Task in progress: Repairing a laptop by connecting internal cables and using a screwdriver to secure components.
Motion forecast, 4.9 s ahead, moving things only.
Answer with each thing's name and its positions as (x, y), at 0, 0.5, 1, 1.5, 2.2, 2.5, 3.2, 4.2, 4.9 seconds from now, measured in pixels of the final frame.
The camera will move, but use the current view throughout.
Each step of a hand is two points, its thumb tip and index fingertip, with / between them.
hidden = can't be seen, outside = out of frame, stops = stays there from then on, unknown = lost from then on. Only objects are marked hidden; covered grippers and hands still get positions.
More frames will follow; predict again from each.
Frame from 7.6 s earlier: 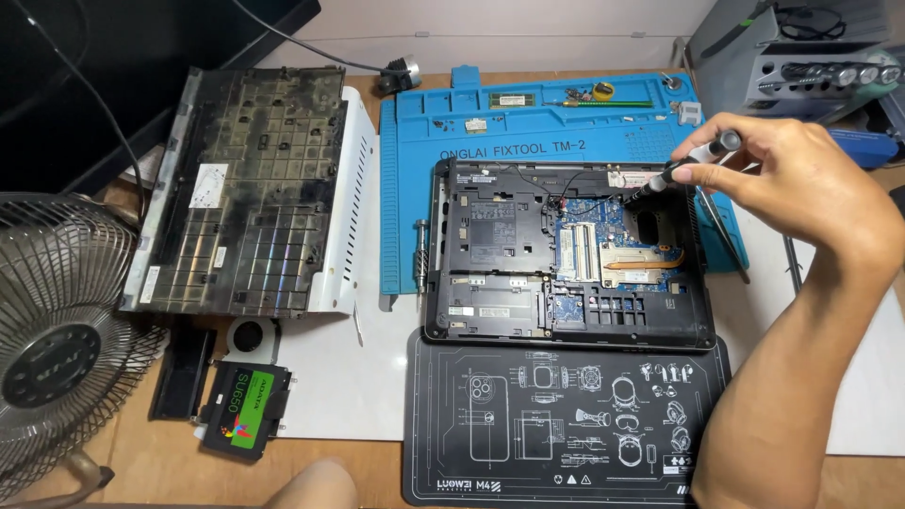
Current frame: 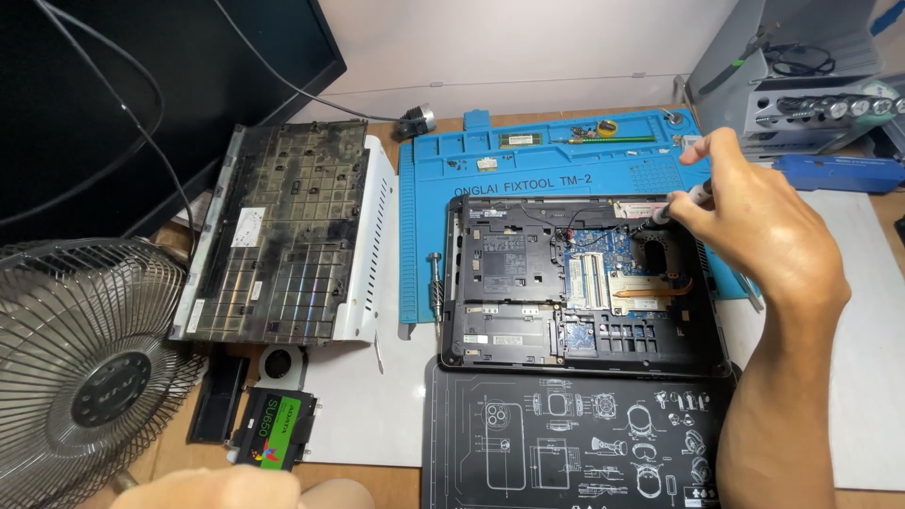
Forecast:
right hand: (685, 198)/(695, 171) (666, 182)/(697, 185) (687, 195)/(694, 171) (677, 186)/(691, 173) (673, 195)/(684, 181) (671, 176)/(691, 187) (670, 184)/(696, 187) (679, 188)/(694, 184) (675, 181)/(697, 194)

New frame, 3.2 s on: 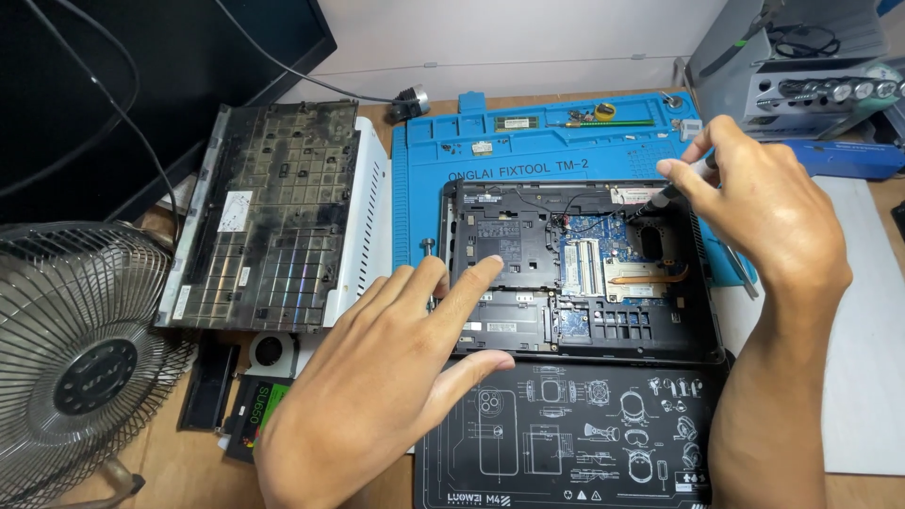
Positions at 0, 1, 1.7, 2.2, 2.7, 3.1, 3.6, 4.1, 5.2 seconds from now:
right hand: (672, 168)/(697, 171) (681, 172)/(696, 168) (677, 165)/(699, 178) (675, 163)/(700, 148) (674, 180)/(694, 149) (678, 178)/(697, 152) (682, 164)/(700, 169) (685, 180)/(697, 161) (688, 173)/(701, 156)

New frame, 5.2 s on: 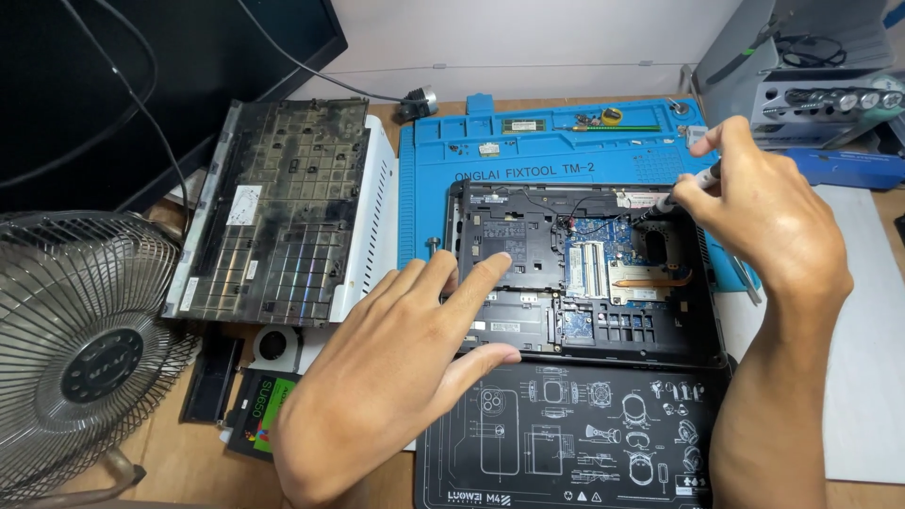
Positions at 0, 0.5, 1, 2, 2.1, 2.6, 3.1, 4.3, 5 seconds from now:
left hand: (515, 355)/(506, 260) (518, 356)/(510, 260) (520, 358)/(511, 264) (519, 359)/(511, 267) (520, 358)/(511, 268) (519, 361)/(510, 266) (519, 361)/(508, 270) (519, 360)/(509, 272) (498, 272)/(476, 230)
right hand: (696, 178)/(708, 162) (683, 170)/(702, 173) (691, 186)/(699, 167) (690, 189)/(700, 165) (680, 179)/(702, 168) (699, 184)/(709, 156) (688, 179)/(706, 157) (689, 181)/(697, 154) (676, 163)/(700, 152)

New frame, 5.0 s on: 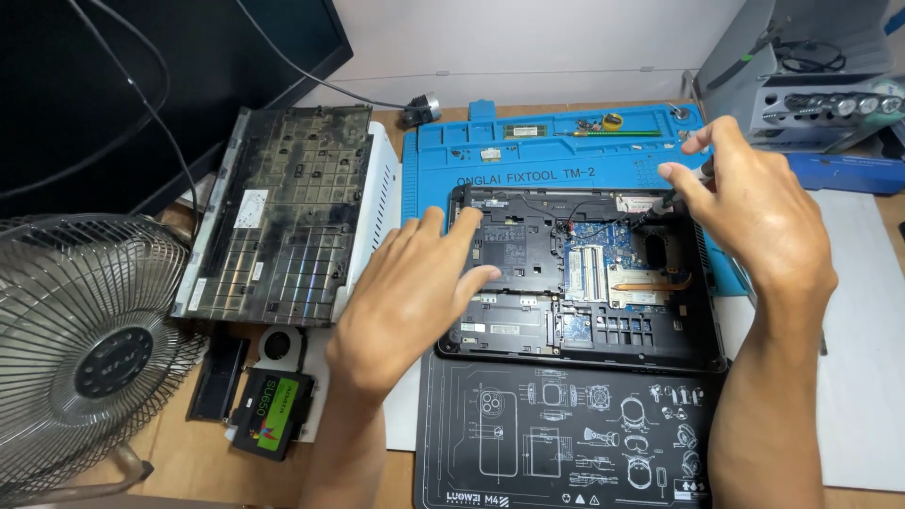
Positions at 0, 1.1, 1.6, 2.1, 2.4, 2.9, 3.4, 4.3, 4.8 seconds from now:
left hand: (494, 274)/(473, 233) (496, 151)/(492, 166) (515, 160)/(510, 168) (543, 170)/(539, 175) (553, 174)/(550, 177) (580, 185)/(572, 183) (582, 198)/(574, 186) (588, 208)/(580, 193) (589, 210)/(580, 193)
right hand: (670, 167)/(695, 156) (681, 180)/(696, 149) (680, 174)/(697, 156) (674, 170)/(699, 161) (679, 174)/(697, 154) (676, 169)/(693, 163) (670, 172)/(690, 164) (689, 182)/(689, 161) (690, 181)/(686, 162)

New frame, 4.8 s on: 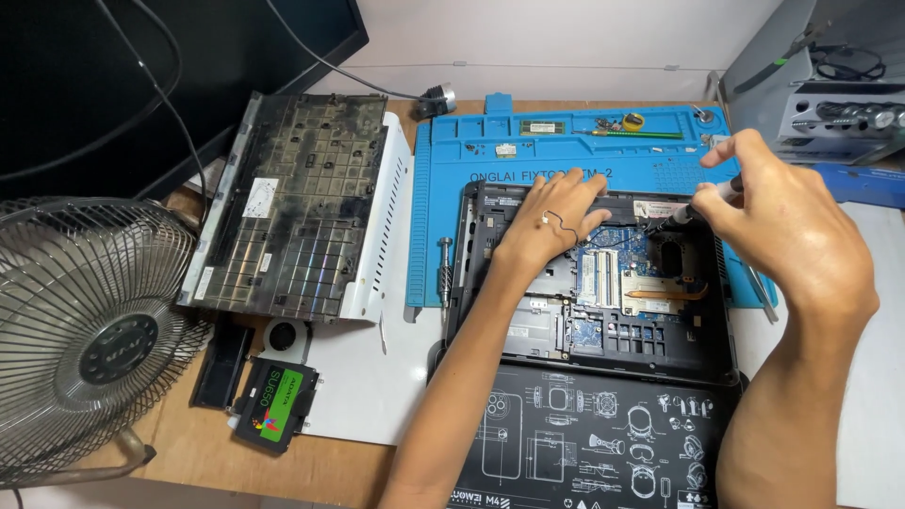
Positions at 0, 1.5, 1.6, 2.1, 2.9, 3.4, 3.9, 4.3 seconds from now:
black and silver precision screwdriver: (706, 201) (701, 197) (704, 199) (705, 203) (717, 197) (702, 182) stops
left hand: (606, 214)/(598, 197) (606, 222)/(601, 199) (606, 224)/(602, 199) (606, 225)/(603, 196) (605, 227)/(605, 199) (625, 230)/(625, 218) (625, 221)/(616, 223) (627, 217)/(618, 221)
right hand: (719, 194)/(715, 173) (699, 183)/(722, 174) (698, 181)/(723, 178) (711, 190)/(720, 178) (720, 187)/(734, 170) (701, 176)/(708, 154) (702, 169)/(716, 148) (710, 169)/(722, 144)

